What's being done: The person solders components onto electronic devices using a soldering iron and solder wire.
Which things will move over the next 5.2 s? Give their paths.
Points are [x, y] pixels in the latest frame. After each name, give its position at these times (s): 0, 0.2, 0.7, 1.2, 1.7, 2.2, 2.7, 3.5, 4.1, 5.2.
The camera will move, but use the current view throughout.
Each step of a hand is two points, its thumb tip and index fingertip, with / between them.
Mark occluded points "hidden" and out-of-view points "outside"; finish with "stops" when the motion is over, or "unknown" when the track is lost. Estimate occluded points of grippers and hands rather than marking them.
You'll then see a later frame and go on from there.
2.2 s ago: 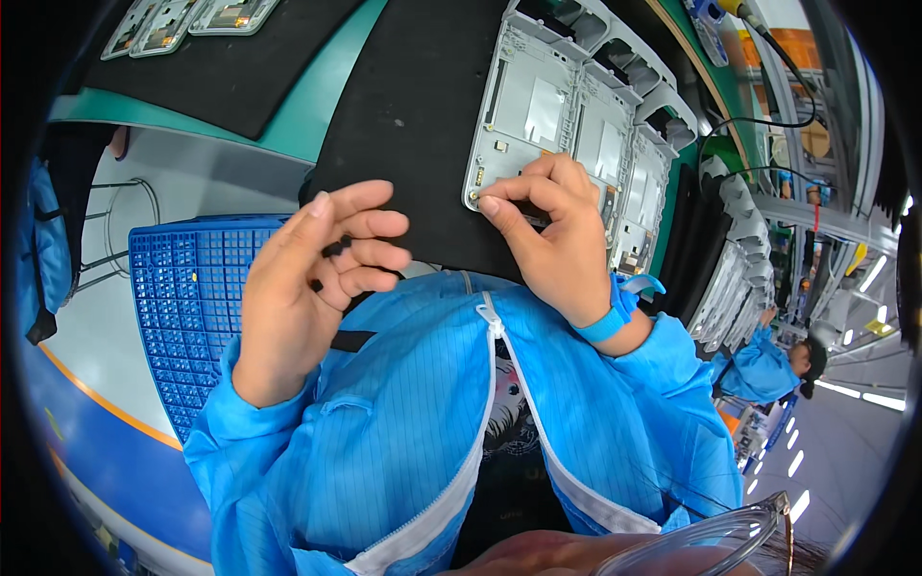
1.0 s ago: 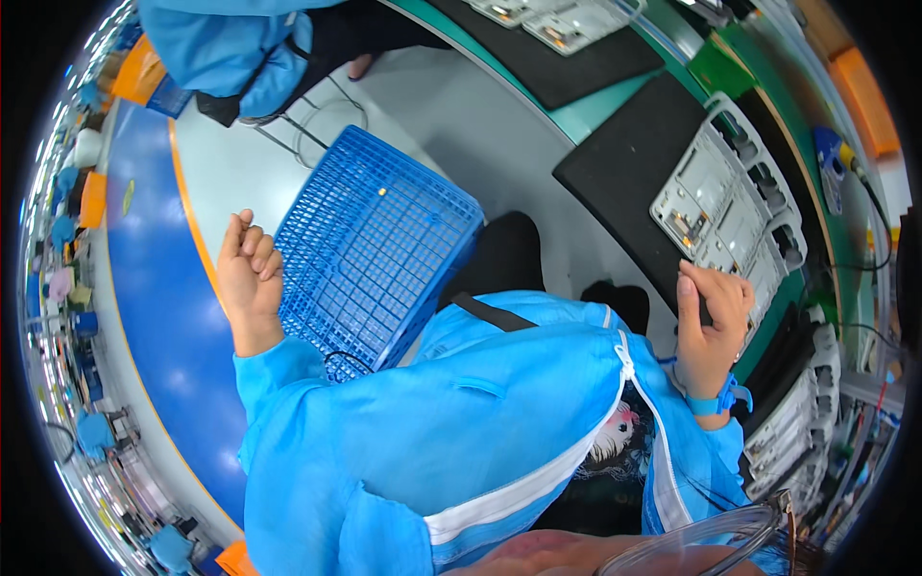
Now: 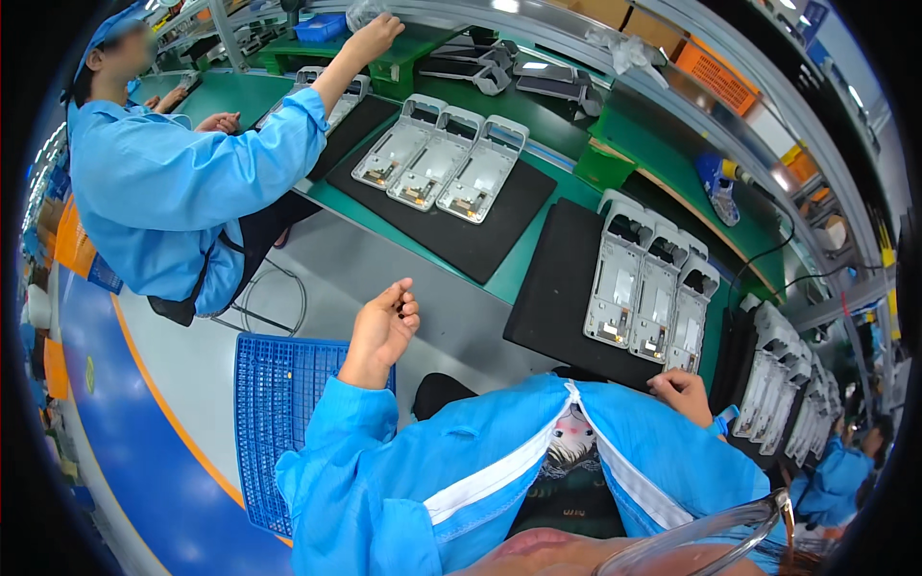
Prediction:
metal stool with white padded seat: hidden hidden [584, 447] [584, 447] [575, 470] [579, 457] [559, 460] [561, 465] [551, 477] [542, 458]
left hand: [396, 283]/[410, 279] [374, 285]/[388, 284] [397, 313]/[409, 322] [442, 381]/[443, 391] [453, 416]/[453, 423] [519, 372]/[514, 369] [526, 363]/[522, 360] [494, 378]/[486, 377] [483, 452]/[473, 457] [422, 257]/[434, 286]
right hand: [657, 383]/[653, 385] [651, 384]/[639, 399] [668, 375]/[628, 376] [560, 489]/[560, 488] [551, 466]/[575, 463] [555, 479]/[564, 473] [554, 478]/[560, 474] [552, 475]/[563, 469] [562, 476]/[572, 472] [520, 307]/[522, 301]

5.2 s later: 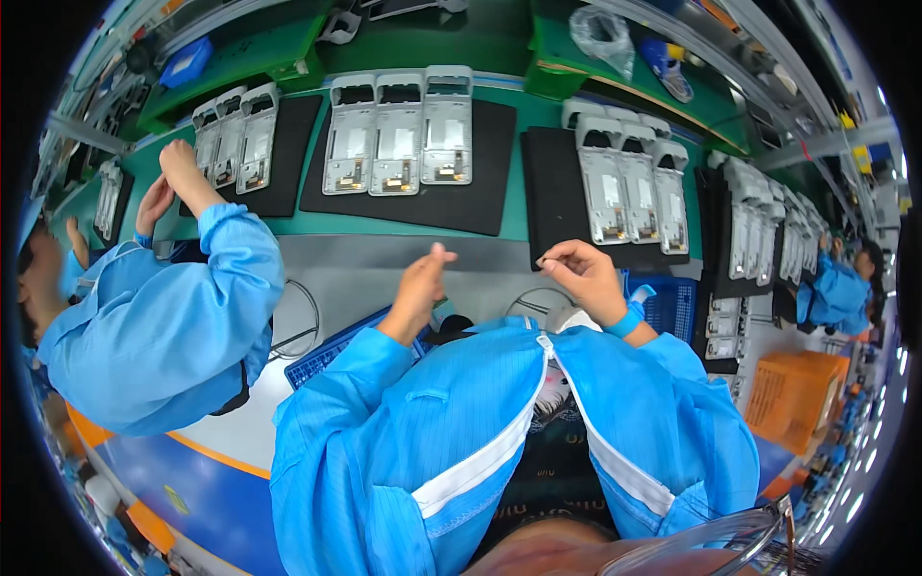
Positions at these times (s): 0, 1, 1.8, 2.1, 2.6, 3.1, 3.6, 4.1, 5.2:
black foam tray with three white housings: [608, 194] [608, 194] [608, 194] [608, 194] [601, 201] [631, 207] [641, 196] stops
small black part: [542, 261] [480, 220] hidden hidden hidden hidden hidden [489, 255] [481, 214]
left hand: [437, 245]/[456, 260] [382, 239]/[398, 266] [368, 241]/[381, 266] [459, 257]/[466, 263] [533, 194]/[510, 177] [565, 198]/[546, 183] [565, 218]/[557, 211] [428, 225]/[440, 222] [356, 230]/[370, 248]
right hand: [550, 267]/[548, 260] [442, 182]/[437, 183] [459, 193]/[457, 187] [565, 253]/[562, 251] [677, 266]/[676, 264] [696, 259]/[696, 260] [619, 268]/[612, 268] [460, 212]/[453, 211] [438, 181]/[436, 181]

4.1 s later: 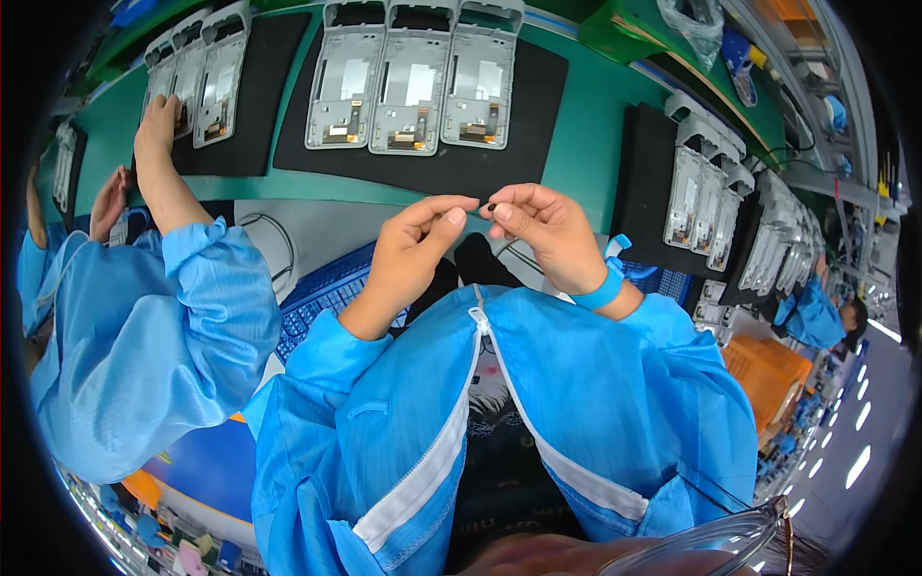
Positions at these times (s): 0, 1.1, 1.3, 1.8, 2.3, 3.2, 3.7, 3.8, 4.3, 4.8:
small black part: [491, 207] [452, 139] hidden hidden hidden hidden [461, 134] [456, 141] [462, 137] hidden
left hand: [457, 217]/[469, 208] [345, 191]/[362, 212] [345, 192]/[364, 214] [356, 184]/[370, 211] [359, 178]/[372, 206] [345, 190]/[363, 215] [346, 190]/[362, 215] [346, 190]/[362, 215] [356, 196]/[367, 214] [297, 126]/[289, 120]
right hand: [505, 209]/[493, 201] [462, 139]/[460, 139] [469, 148]/[462, 143] [462, 166]/[457, 140] [462, 162]/[459, 138] [473, 163]/[466, 139] [474, 146]/[468, 131] [466, 149]/[463, 136] [471, 145]/[471, 139] [477, 190]/[476, 182]

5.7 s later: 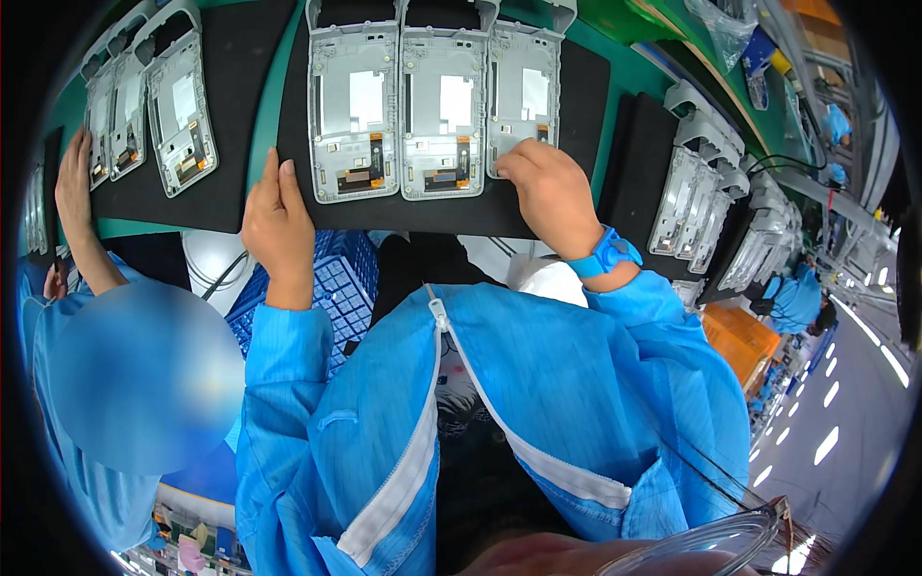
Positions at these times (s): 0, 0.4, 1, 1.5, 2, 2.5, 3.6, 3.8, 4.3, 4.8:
black foam tray with three white housings: [439, 130] [436, 122] [458, 106] stops
handful of small black parts: hidden hidden hidden hidden hidden [439, 189] hidden hidden hidden [369, 271]
left hand: [288, 166]/[275, 152] [275, 175]/[265, 155] [752, 485]/[762, 515] [688, 251]/[719, 207] [746, 74]/[729, 76] [420, 154]/[480, 132] [275, 231]/[276, 217] [284, 231]/[282, 218] [272, 235]/[272, 220] [350, 235]/[403, 221]
right hand: [516, 173]/[509, 169] [508, 189]/[503, 186] [466, 187]/[463, 166] [483, 221]/[478, 197] [503, 219]/[500, 192] [499, 206]/[498, 182] [425, 204]/[427, 202] [427, 202]/[424, 202] [425, 235]/[417, 206] [389, 277]/[385, 263]

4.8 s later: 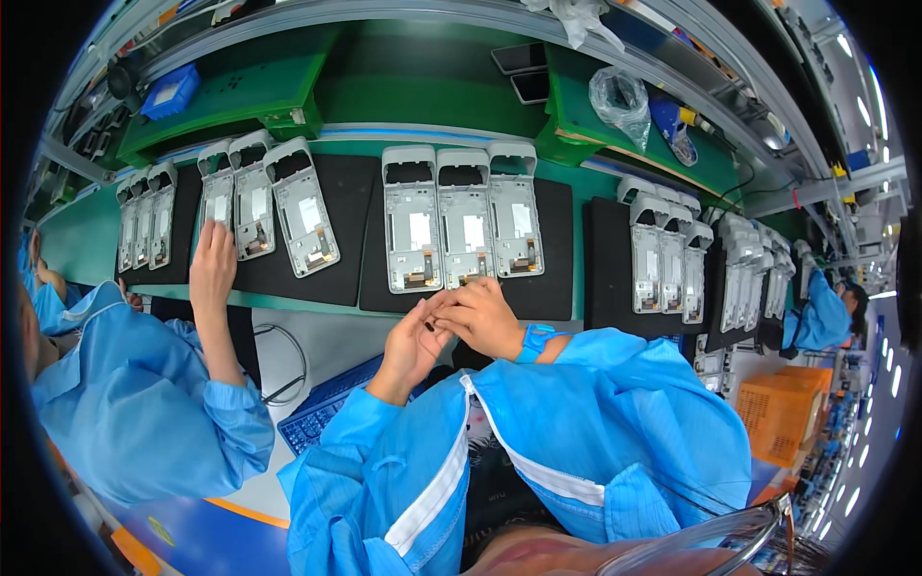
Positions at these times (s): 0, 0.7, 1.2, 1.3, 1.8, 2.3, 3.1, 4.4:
small black part: hidden [431, 294] [415, 308] [411, 306] [408, 300] [403, 286] hidden hidden
left hand: [417, 300]/[448, 294] [410, 307]/[424, 299] [411, 311]/[420, 303] [407, 310]/[415, 302] [402, 311]/[412, 301] [372, 303]/[366, 291] stops
right hand: [442, 323]/[440, 314] [439, 293]/[431, 288] [425, 311]/[418, 302] [423, 305]/[418, 296] [415, 301]/[413, 297] [409, 287]/[408, 284] [410, 284]/[410, 284] [416, 305]/[402, 287]

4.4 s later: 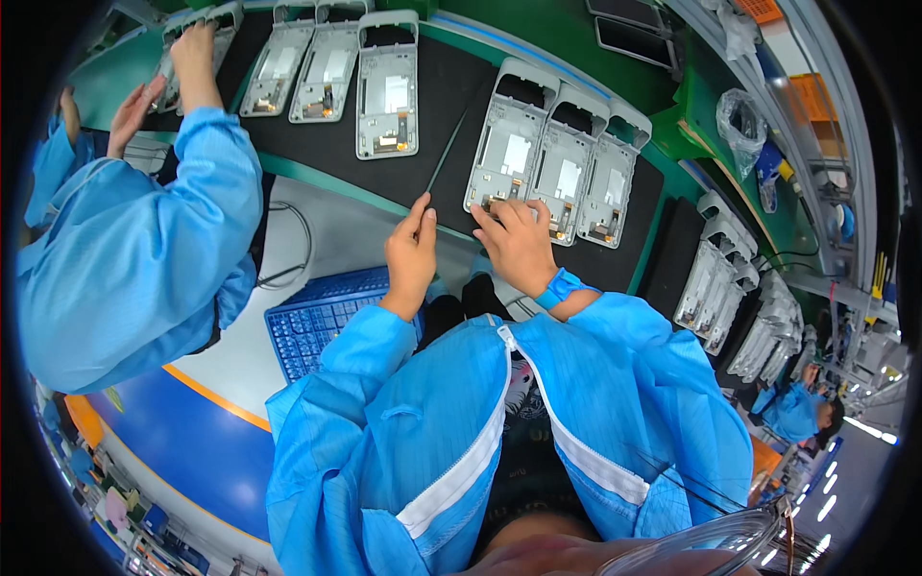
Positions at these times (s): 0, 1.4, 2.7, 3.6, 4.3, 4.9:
black foam tray with three white housings: [555, 176] [567, 182] [608, 225] [690, 304] [703, 308] [697, 301]
left hand: [432, 215]/[427, 198] [442, 182]/[427, 152] [501, 172]/[478, 194] [642, 279]/[616, 288] [747, 214]/[728, 202] [799, 185]/[798, 172]
right hand: [484, 231]/[478, 207] [601, 263]/[624, 255] [658, 304]/[665, 293] [705, 352]/[713, 347] [708, 350]/[716, 343] [699, 348]/[703, 345]

